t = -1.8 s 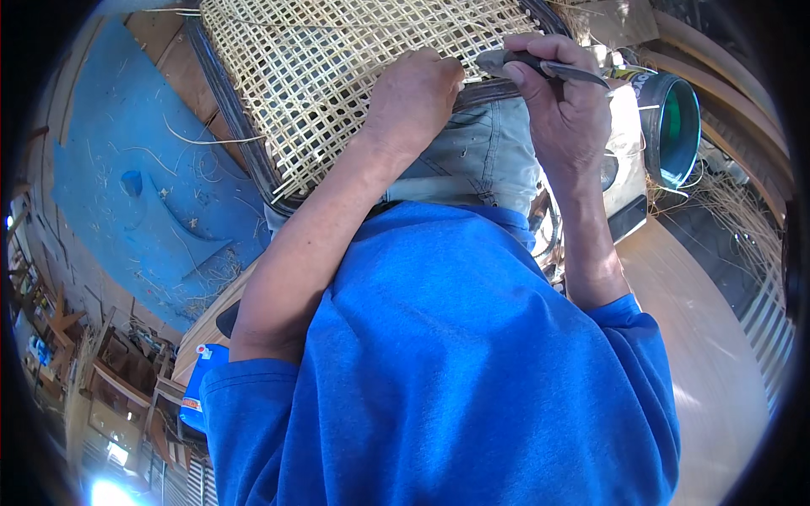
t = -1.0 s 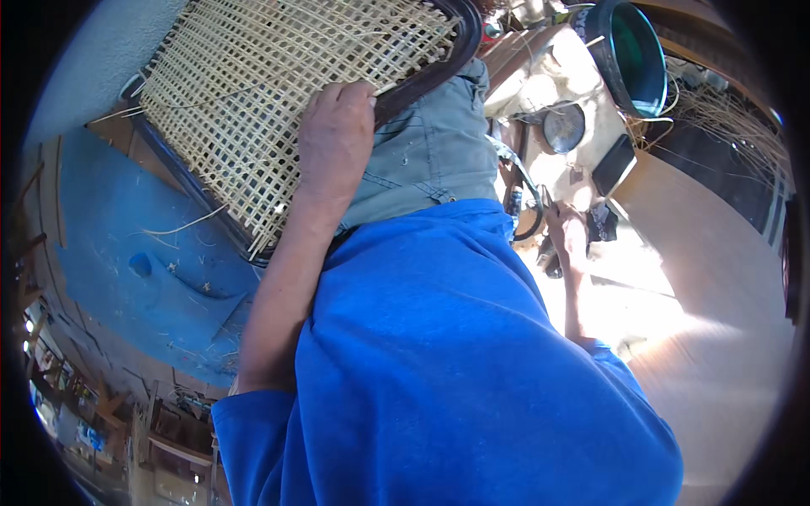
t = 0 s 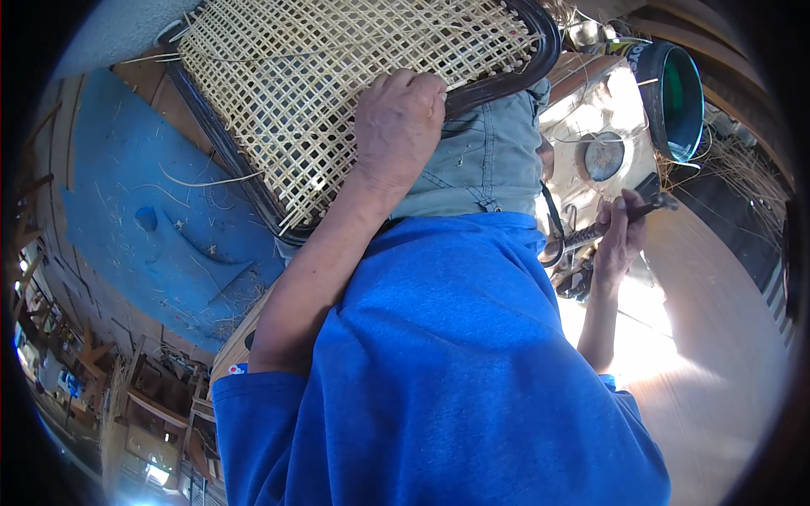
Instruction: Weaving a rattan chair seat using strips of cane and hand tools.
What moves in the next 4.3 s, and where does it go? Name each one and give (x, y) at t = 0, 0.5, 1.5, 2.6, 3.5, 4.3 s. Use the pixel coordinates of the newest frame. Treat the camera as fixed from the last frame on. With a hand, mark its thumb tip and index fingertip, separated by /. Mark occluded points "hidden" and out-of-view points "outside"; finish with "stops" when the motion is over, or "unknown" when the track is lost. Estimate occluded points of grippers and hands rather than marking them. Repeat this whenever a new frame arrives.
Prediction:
wooden chair with woven cane panel: (329, 82) (338, 85) (341, 83) (329, 84) (327, 75) (405, 9)
metal hammer with wrapped handle: (610, 224) (533, 192) (527, 143) (559, 178) (557, 197) hidden
long thin cane strip: (259, 173) (260, 177) (263, 172) (259, 177) (260, 171) (296, 149)
left hand: (439, 94)/(438, 90) (439, 102)/(438, 101) (441, 102)/(444, 96) (438, 101)/(445, 94) (428, 83)/(436, 72) (324, 343)/(327, 335)
right hand: (618, 198)/(617, 190) (512, 209)/(508, 200) (525, 138)/(523, 153) (554, 178)/(547, 186) (550, 191)/(544, 206) (547, 163)/(554, 162)

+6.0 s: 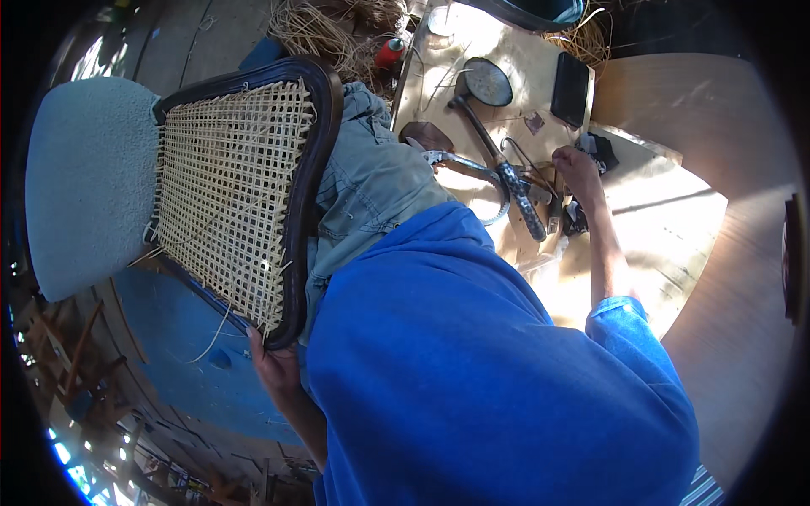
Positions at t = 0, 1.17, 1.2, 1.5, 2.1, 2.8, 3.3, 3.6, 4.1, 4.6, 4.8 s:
wooden chair with woven cane panel: (230, 196) (196, 240) stops
small knife with dark handle: (556, 202) (540, 194) (506, 200) (253, 311) (259, 302) (266, 210) hidden hidden hidden (239, 237) (239, 236)
long thin cane strip: (230, 307) (230, 307) (230, 307) (230, 307) (260, 227) hidden hidden hidden hidden (247, 223) (273, 190)
left hand: (247, 330)/(262, 305) (323, 332)/(325, 316) (330, 322)/(329, 296) (222, 303)/(239, 289) (237, 296)/(260, 292) (257, 177)/(277, 189) (270, 216)/(277, 211) (279, 204)/(288, 198) (285, 198)/(289, 196) (225, 260)/(233, 275) (259, 219)/(261, 230)
right hand: (553, 157)/(554, 152) (533, 234)/(531, 210) (499, 233)/(494, 202) (283, 278)/(278, 265) (277, 185)/(277, 182) (197, 167)/(199, 152) (283, 146)/(297, 136) (287, 145)/(298, 137) (293, 142)/(298, 135) (233, 186)/(245, 172) (263, 168)/(278, 153)

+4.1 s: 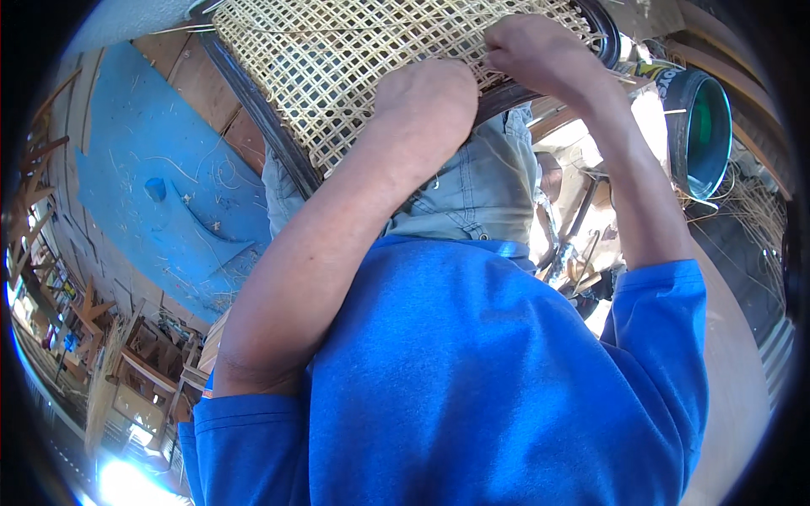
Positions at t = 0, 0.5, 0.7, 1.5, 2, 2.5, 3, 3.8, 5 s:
small knife with dark handle: hidden (361, 77) (360, 76) (357, 72) (355, 70) hidden hidden hidden (390, 68)
long thin cane strip: hidden (381, 71) (441, 69) (413, 65) (396, 64) (447, 50) (449, 50) hidden (519, 75)
left hand: (454, 89)/(449, 88) (339, 89)/(318, 111) (413, 82)/(389, 91) (433, 92)/(434, 92) (338, 90)/(326, 104) (405, 82)/(403, 88) (399, 93)/(399, 98) (410, 77)/(408, 85) (386, 77)/(366, 78)
right hand: (499, 53)/(505, 51) (437, 30)/(447, 30) (466, 45)/(487, 48) (473, 51)/(488, 47) (475, 58)/(472, 40) (476, 45)/(483, 43) (476, 37)/(481, 35) (457, 47)/(469, 43) (551, 74)/(554, 106)

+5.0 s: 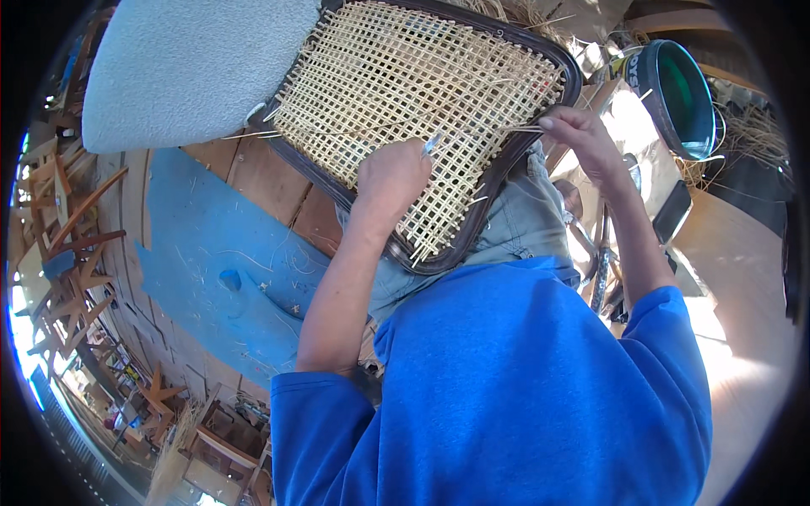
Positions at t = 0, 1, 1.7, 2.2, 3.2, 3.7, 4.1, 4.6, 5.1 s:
small knife with dark handle: (429, 148) (443, 147) (450, 131) (444, 130) (427, 165) (423, 159) (441, 115) (448, 137) (361, 182)
long thin cane strip: (516, 129) (510, 127) (498, 129) (484, 126) (442, 154) (468, 132) (478, 131) (483, 134) (422, 142)
left hand: (429, 156)/(414, 159) (449, 154)/(428, 166) (443, 146)/(432, 152) (448, 136)/(437, 155) (443, 137)/(448, 145) (440, 150)/(435, 162) (444, 140)/(433, 148) (443, 150)/(430, 154) (353, 188)/(342, 192)
right hand: (539, 117)/(551, 140) (529, 117)/(542, 119) (512, 124)/(517, 123) (509, 116)/(511, 114) (492, 119)/(503, 118) (485, 127)/(505, 120) (493, 123)/(513, 126) (518, 136)/(542, 136) (519, 146)/(520, 131)

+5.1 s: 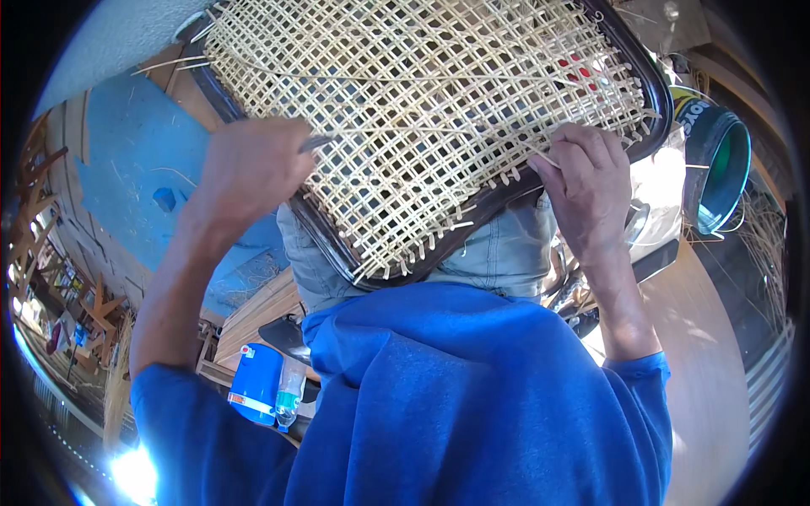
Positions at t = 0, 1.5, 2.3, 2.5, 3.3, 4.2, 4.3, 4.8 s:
small knife with dark handle: (310, 144) (375, 265) (517, 218) (516, 213) (544, 215) (586, 173) (619, 172) (560, 145)
long thin cane strip: (411, 129) (303, 156) (290, 172) (411, 119) (401, 120) (420, 121) (421, 115) (343, 102)
left hand: (297, 153)/(283, 154) (447, 238)/(465, 207) (403, 137)/(386, 129) (399, 134)/(376, 137) (397, 119)/(358, 145) (408, 119)/(366, 145) (409, 116)/(365, 142) (349, 231)/(314, 202)
right hand: (541, 161)/(554, 150) (439, 313)/(438, 224) (533, 197)/(500, 205) (533, 191)/(499, 201) (549, 220)/(526, 210) (561, 167)/(581, 144) (572, 161)/(584, 142) (563, 159)/(579, 164)

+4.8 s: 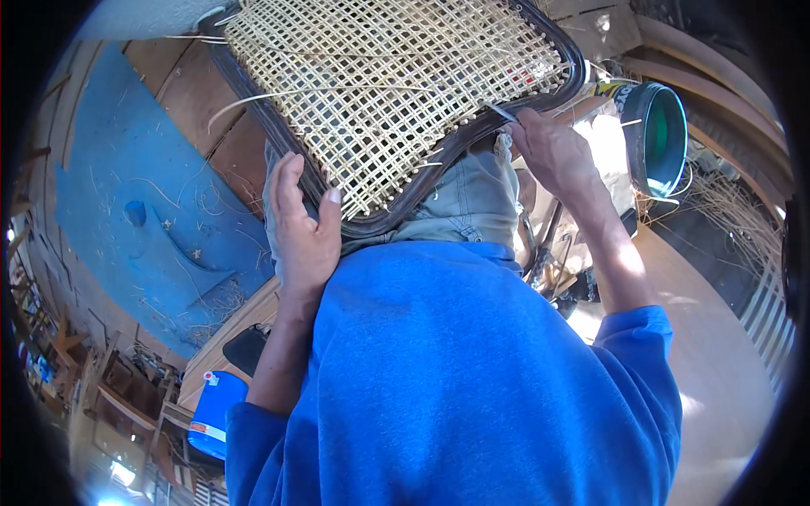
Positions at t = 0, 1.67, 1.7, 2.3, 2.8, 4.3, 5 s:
wooden chair with woven cane panel: (380, 82) (375, 84) (376, 83) (378, 78) (370, 82) (386, 33) (367, 30)
small knife with dark handle: (509, 116) (503, 114) (504, 114) (495, 119) (483, 111) (286, 149) hidden
left hand: (330, 191)/(301, 159) (322, 166)/(320, 148) (322, 166)/(320, 148) (321, 171)/(316, 150) (323, 167)/(322, 147) (305, 139)/(312, 147) (452, 77)/(447, 77)
right hand: (513, 124)/(528, 132) (506, 120)/(522, 122) (507, 119)/(524, 121) (501, 121)/(518, 127) (491, 113)/(504, 109) (380, 96)/(374, 87) (418, 57)/(416, 54)

